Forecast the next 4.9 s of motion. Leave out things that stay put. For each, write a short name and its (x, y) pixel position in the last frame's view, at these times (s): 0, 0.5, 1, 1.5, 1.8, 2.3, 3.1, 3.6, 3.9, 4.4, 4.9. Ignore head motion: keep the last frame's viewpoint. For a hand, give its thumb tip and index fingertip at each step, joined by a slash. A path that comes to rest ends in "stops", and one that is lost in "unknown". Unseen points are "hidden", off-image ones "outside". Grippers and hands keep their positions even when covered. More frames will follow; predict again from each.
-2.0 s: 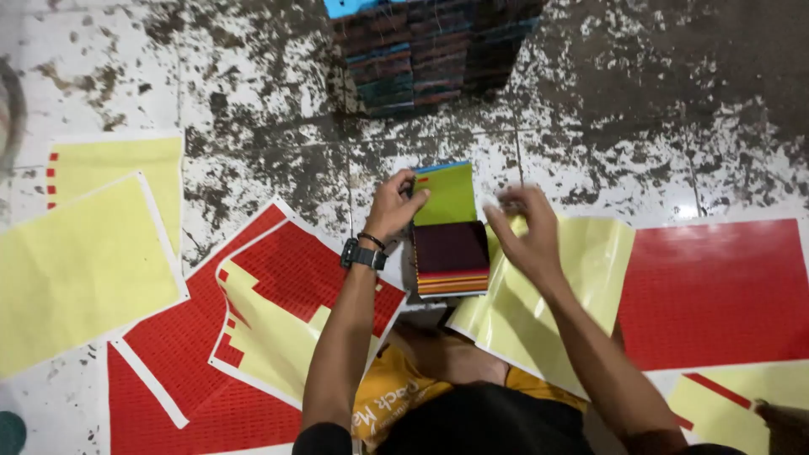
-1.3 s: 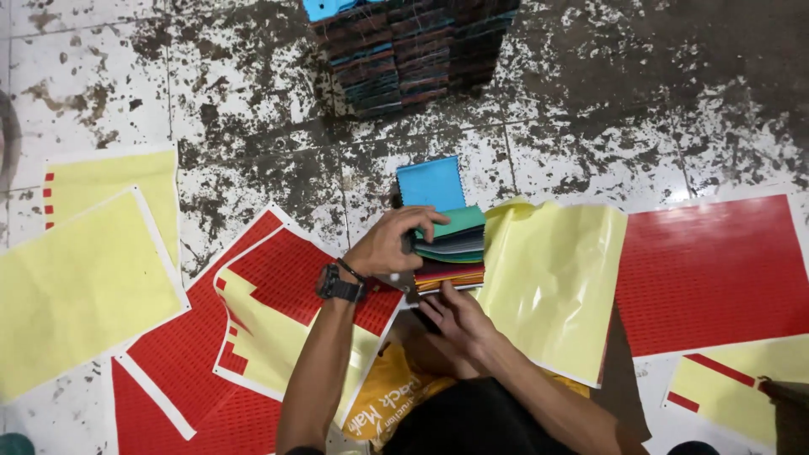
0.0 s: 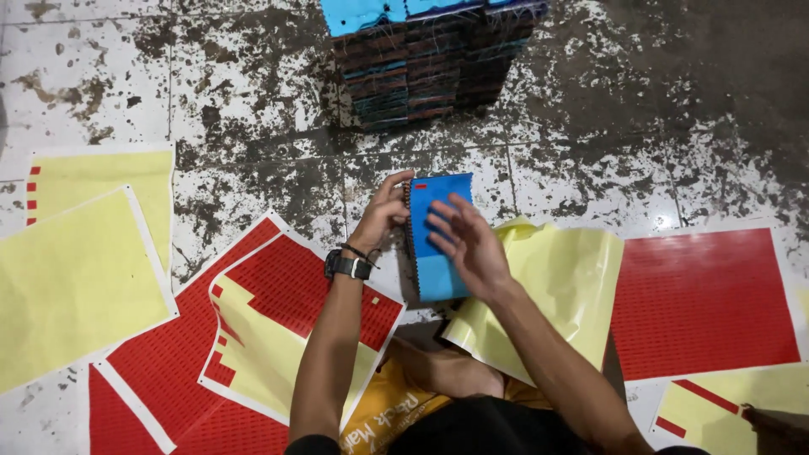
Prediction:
blue-covered fabric swatch book: (440, 240) (441, 230) (441, 231) (442, 238) (445, 232) (441, 230) (446, 235) (441, 236) (439, 238) (368, 186) (291, 125)
left hand: (409, 209)/(414, 175) (427, 177)/(413, 166) (422, 177)/(411, 168) (428, 177)/(414, 173) (399, 169)/(413, 171) (426, 180)/(409, 172) (426, 206)/(404, 190) (432, 212)/(429, 189) (432, 202)/(431, 187) (340, 155)/(351, 155) (274, 94)/(288, 102)
right hand: (465, 211)/(451, 197) (444, 291)/(454, 256) (454, 274)/(492, 269) (474, 273)/(471, 280) (482, 165)/(458, 165) (455, 181)/(465, 166) (456, 209)/(452, 185) (449, 201)/(450, 179) (430, 189)/(445, 172) (413, 225)/(416, 209) (312, 149)/(330, 153)

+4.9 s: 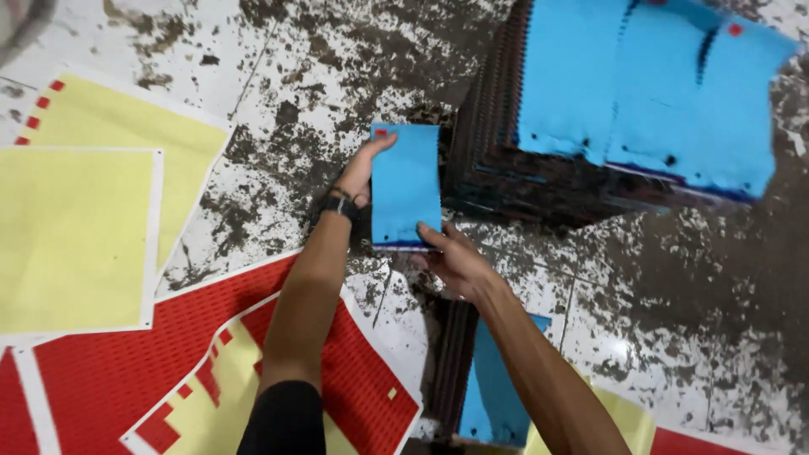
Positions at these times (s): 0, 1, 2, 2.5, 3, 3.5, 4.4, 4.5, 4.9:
blue-covered fabric swatch book: (406, 186) (431, 161) (410, 150) (445, 123) stops
short stack of blue-covered fabric swatch books: (496, 382) (496, 382) (496, 382) (540, 369) (537, 351) (543, 361) (540, 355) (537, 350) (531, 346)
left hand: (394, 135)/(393, 138) (424, 119)/(428, 105) (423, 208)/(423, 196) (526, 377)/(494, 330) (511, 358)/(482, 317) (522, 374)/(493, 327) (530, 355)/(525, 313) (527, 353)/(521, 311) (520, 333)/(523, 295)
right hand: (421, 225)/(426, 223) (439, 213)/(428, 220) (512, 281)/(504, 267) (538, 406)/(556, 360) (543, 402)/(563, 356) (555, 396)/(577, 357) (520, 323)/(529, 284) stops

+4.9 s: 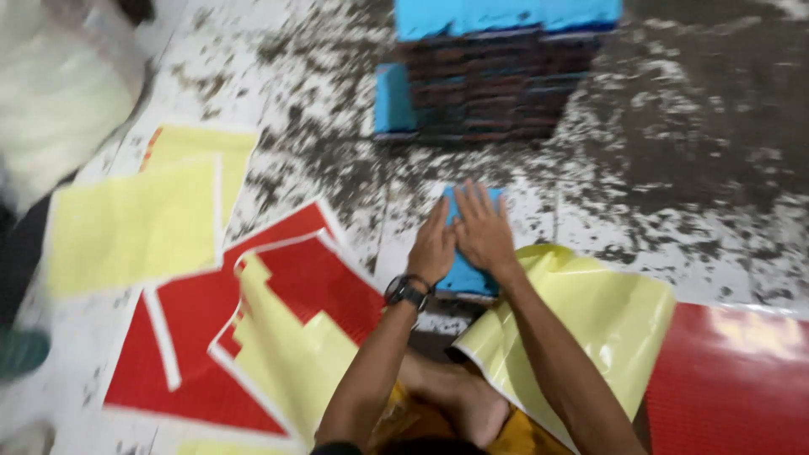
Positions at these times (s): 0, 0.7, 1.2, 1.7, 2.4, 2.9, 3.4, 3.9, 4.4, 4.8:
short stack of blue-covered fabric swatch books: (470, 243) (465, 234) (459, 231) stops
curled yellow backing sheet with a strip of red stickers: (569, 341) (569, 341) (569, 341) (558, 323) (568, 333) (569, 320) (572, 323) (578, 325) stops
left hand: (450, 227)/(446, 196) (443, 221)/(437, 191) (438, 222)/(433, 196) (607, 411)/(628, 390) (576, 376)/(567, 323) (582, 391)/(607, 367) (587, 397)/(602, 402) (605, 413)/(614, 407) (603, 414)/(612, 400) (616, 421)/(613, 406)
right hand: (458, 223)/(456, 189) (452, 213)/(449, 190) (476, 235)/(480, 213) (658, 353)/(650, 343) (628, 414)/(635, 414) (636, 413)/(641, 412) (599, 414)/(613, 418) (607, 419)/(617, 420) (600, 418)/(620, 422) (609, 422)/(610, 422)

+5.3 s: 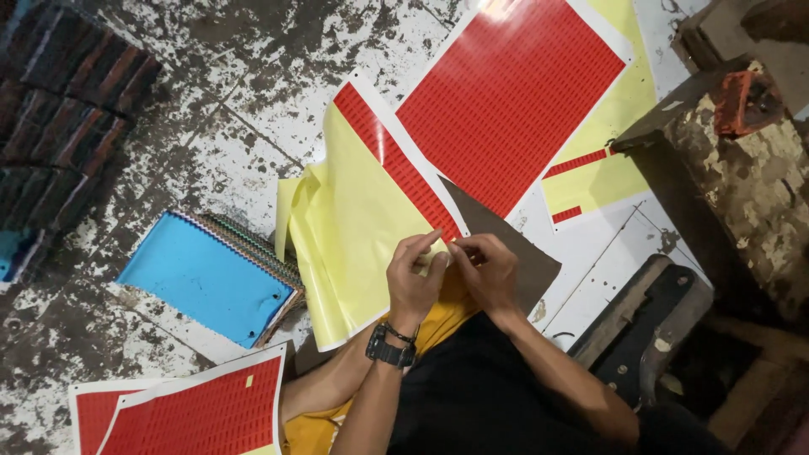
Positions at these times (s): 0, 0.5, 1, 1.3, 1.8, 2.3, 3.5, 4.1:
small red sticker: hidden (445, 242) (424, 226) (418, 223) (414, 213) (406, 213) (387, 216) (384, 217)
small red sticker: hidden hidden hidden (435, 247) (429, 233) (425, 233) (407, 229) (402, 231)
left hand: (447, 254)/(442, 233) (445, 253)/(418, 219) (441, 254)/(406, 214) (435, 254)/(399, 217) (433, 249)/(402, 214) (438, 254)/(401, 217) (377, 251)/(378, 220) (364, 245)/(372, 216)
right hand: (450, 247)/(456, 242) (448, 248)/(456, 231) (443, 260)/(446, 248) (438, 239)/(451, 231) (438, 240)/(449, 233) (442, 257)/(443, 243) (431, 237)/(446, 222) (422, 263)/(430, 253)

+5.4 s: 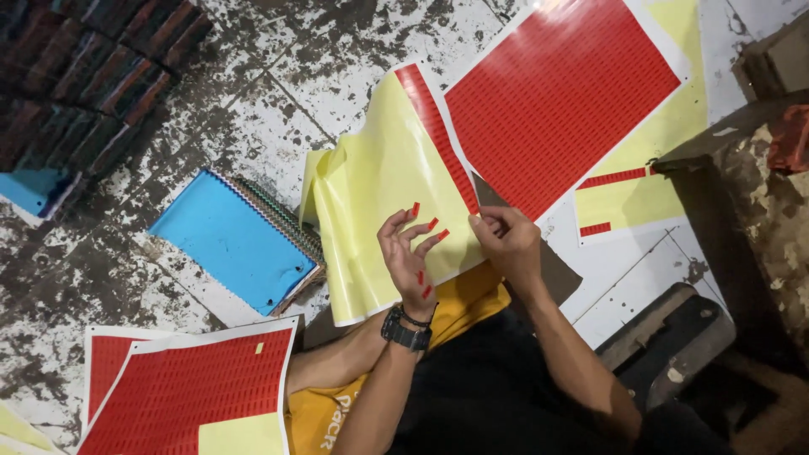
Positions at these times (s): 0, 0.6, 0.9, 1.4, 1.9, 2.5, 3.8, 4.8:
short stack of blue-covered fabric swatch books: (234, 241) (234, 241) (234, 241) (234, 241) (234, 241) (234, 241) (235, 261) (228, 265)
small red sticker: (416, 209) (403, 202) (358, 198) (202, 283) (133, 318) hidden hidden hidden
small red sticker: (434, 224) (423, 216) (382, 210) hidden hidden hidden hidden (149, 242)
small red sticker: (442, 234) (436, 225) (397, 215) (234, 300) (188, 326) (151, 244) hidden hidden
small red sticker: (420, 277) (405, 266) (377, 264) (259, 358) hidden hidden hidden hidden
small red sticker: (427, 292) (412, 281) (388, 278) (274, 373) hidden hidden hidden hidden
left hand: (395, 241)/(403, 210) (378, 232)/(389, 203) (337, 236)/(341, 206) (195, 333)/(224, 283) (141, 356)/(189, 318) (156, 277)/(152, 263) (136, 280)/(104, 262) (147, 280)/(150, 255)
right hand: (471, 222)/(481, 213) (462, 228)/(467, 223) (396, 288)/(402, 288) (309, 293)/(304, 276) (207, 319)/(204, 313) (162, 240)/(162, 237) (164, 218)/(174, 218) (165, 235)/(170, 234)

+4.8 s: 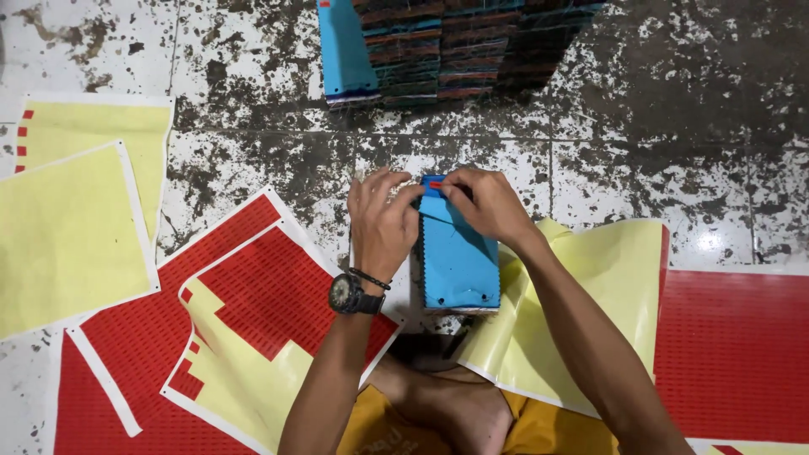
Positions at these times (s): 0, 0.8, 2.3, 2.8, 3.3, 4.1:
small red sticker: hidden hidden hidden (433, 207) (444, 184) (447, 183)
left hand: (402, 203)/(421, 191) (392, 199)/(409, 179) (404, 205)/(423, 188) (413, 204)/(423, 175) (402, 201)/(422, 188) (413, 199)/(434, 184)
right hand: (448, 189)/(444, 190) (458, 181)/(459, 188) (457, 182)/(457, 185) (454, 215)/(449, 208) (456, 187)/(454, 189) (465, 178)/(469, 184)

